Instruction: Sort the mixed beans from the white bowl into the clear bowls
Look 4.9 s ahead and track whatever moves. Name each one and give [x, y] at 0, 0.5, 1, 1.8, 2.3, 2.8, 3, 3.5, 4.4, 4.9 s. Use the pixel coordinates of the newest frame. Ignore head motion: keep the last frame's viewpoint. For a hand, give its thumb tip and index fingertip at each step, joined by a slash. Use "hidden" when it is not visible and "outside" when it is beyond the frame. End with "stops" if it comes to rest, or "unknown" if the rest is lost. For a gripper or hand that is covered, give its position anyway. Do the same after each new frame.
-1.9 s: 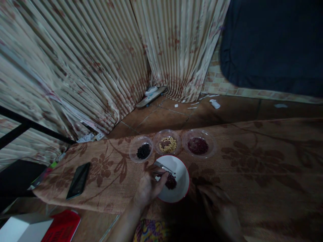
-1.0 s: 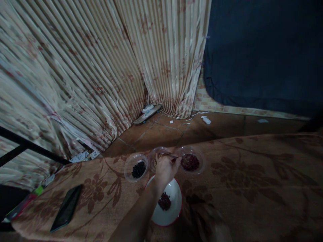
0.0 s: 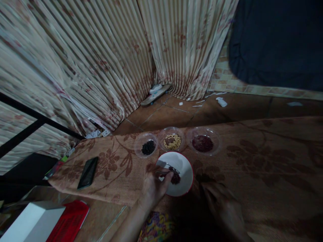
metal tweezers: [166, 170] [164, 171] [165, 170] [165, 169] [166, 170] [165, 170] [165, 171] [171, 150] [159, 172] [168, 166]
left hand: [171, 173]/[172, 176] [170, 174]/[170, 176] [171, 174]/[172, 177] [172, 175]/[173, 178] [173, 174]/[174, 179] [172, 175]/[174, 180] [173, 176]/[174, 180] [177, 154]/[179, 158] [160, 174]/[162, 175] [170, 170]/[172, 172]

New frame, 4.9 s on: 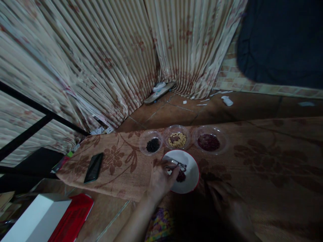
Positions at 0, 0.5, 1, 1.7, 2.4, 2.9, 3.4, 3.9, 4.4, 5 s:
metal tweezers: [173, 163] [167, 166] [166, 168] [171, 164] [171, 164] [171, 163] [169, 161] [194, 136] [171, 166] [172, 166]
left hand: [176, 168]/[177, 169] [171, 168]/[172, 171] [169, 171]/[169, 172] [173, 167]/[174, 170] [175, 166]/[175, 168] [175, 166]/[176, 170] [172, 163]/[173, 166] [201, 136]/[201, 141] [175, 170]/[176, 173] [177, 169]/[178, 171]

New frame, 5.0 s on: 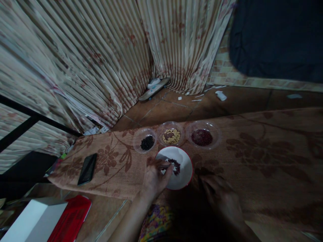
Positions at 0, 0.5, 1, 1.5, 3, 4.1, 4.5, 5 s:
left hand: [171, 166]/[172, 168] [171, 165]/[172, 167] [171, 164]/[171, 166] [171, 163]/[171, 165] [167, 160]/[169, 163] [165, 166]/[169, 165] [165, 163]/[166, 162] [166, 162]/[168, 162]

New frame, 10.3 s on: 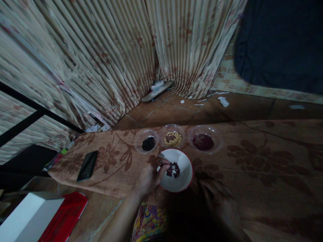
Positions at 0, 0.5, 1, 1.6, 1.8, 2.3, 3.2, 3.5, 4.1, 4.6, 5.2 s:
metal tweezers: [165, 163] [163, 163] [189, 134] [161, 167] [163, 167] [163, 166] [162, 166] [161, 164] [187, 137] [165, 166] [165, 167]
left hand: [167, 166]/[169, 168] [167, 165]/[168, 165] [193, 135]/[195, 136] [164, 169]/[165, 168] [165, 169]/[167, 167] [166, 169]/[168, 167] [166, 168]/[168, 168] [165, 165]/[167, 168] [193, 137]/[195, 139] [167, 168]/[169, 168] [168, 171]/[171, 170]

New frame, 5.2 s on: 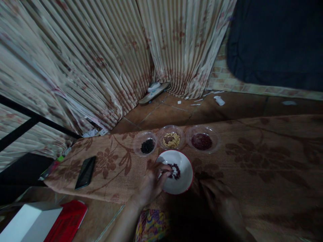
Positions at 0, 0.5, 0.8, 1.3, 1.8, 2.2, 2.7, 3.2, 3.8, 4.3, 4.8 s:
metal tweezers: [166, 169] [165, 168] [166, 169] [166, 170] [166, 170] [166, 170] [165, 168] [164, 157] [169, 147] [164, 167] [162, 166]
left hand: [168, 173]/[171, 172] [168, 171]/[171, 173] [169, 171]/[171, 171] [169, 171]/[171, 172] [170, 172]/[172, 174] [169, 172]/[171, 173] [168, 170]/[171, 172] [164, 157]/[165, 159] [174, 150]/[175, 153] [166, 169]/[168, 168] [165, 168]/[168, 168]

